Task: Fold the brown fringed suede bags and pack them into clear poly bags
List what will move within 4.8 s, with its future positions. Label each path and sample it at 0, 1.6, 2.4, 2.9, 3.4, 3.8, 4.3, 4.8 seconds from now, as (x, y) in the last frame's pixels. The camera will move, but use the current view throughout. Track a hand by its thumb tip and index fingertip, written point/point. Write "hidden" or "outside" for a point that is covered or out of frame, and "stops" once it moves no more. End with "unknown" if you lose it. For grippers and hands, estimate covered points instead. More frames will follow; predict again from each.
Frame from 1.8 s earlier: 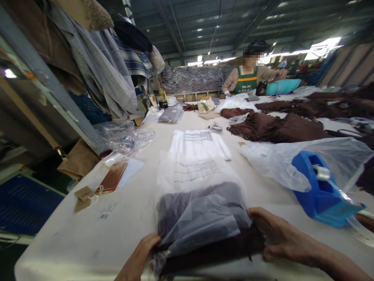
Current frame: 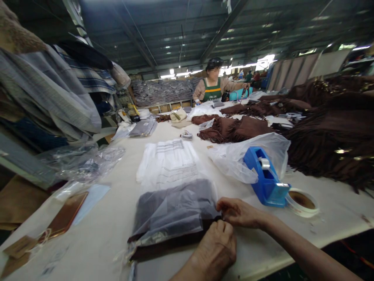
folded brown fringed suede bag: (174, 221) (180, 210) (177, 210) (178, 204) (177, 205) (175, 200) (171, 191) (173, 187)
clear poly bag: (175, 205) (179, 199) (177, 203) (178, 196) (178, 197) (175, 194) (172, 189) (173, 183)
left hand: (231, 240)/(229, 234) (229, 214)/(224, 215) (133, 245)/(137, 229) (136, 229)/(144, 224) (137, 223)/(143, 223) (135, 224)/(140, 231) (135, 226)/(141, 231) (157, 195)/(161, 189)
right hand: (227, 221)/(219, 214) (225, 212)/(227, 213) (164, 240)/(150, 234) (170, 236)/(156, 233) (170, 231)/(155, 229) (169, 215)/(158, 208) (166, 212)/(154, 206) (174, 211)/(164, 203)

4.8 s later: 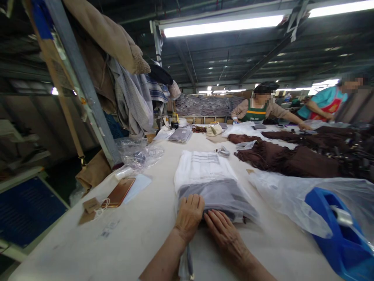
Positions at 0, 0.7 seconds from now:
left hand: (199, 204)/(202, 199) (187, 214)/(184, 204)
right hand: (214, 228)/(204, 216) (223, 215)/(210, 204)

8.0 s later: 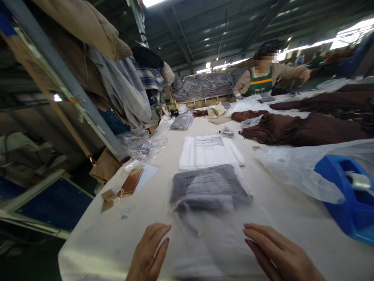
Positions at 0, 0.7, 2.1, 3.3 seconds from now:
left hand: (165, 245)/(172, 231) (179, 237)/(192, 226) (166, 233)/(176, 226) (171, 194)/(171, 197)
right hand: (255, 255)/(242, 240) (197, 238)/(191, 227) (256, 225)/(247, 220) (246, 199)/(251, 210)

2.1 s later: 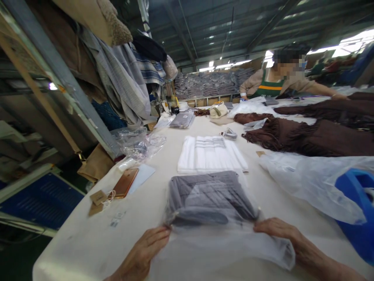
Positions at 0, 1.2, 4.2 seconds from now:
clear poly bag: (212, 215) (210, 204) (209, 205)
left hand: (161, 245)/(172, 237) (169, 198)/(168, 201) (201, 202)/(204, 187)
right hand: (265, 242)/(252, 235) (251, 209)/(256, 222) (285, 241)/(291, 256)

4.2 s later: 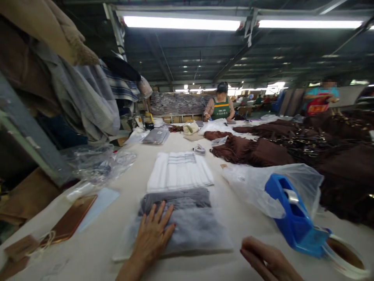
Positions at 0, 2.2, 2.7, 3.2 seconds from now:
right hand: (235, 247)/(241, 260) (343, 246)/(334, 250) (319, 252)/(313, 259) (176, 244)/(183, 258)

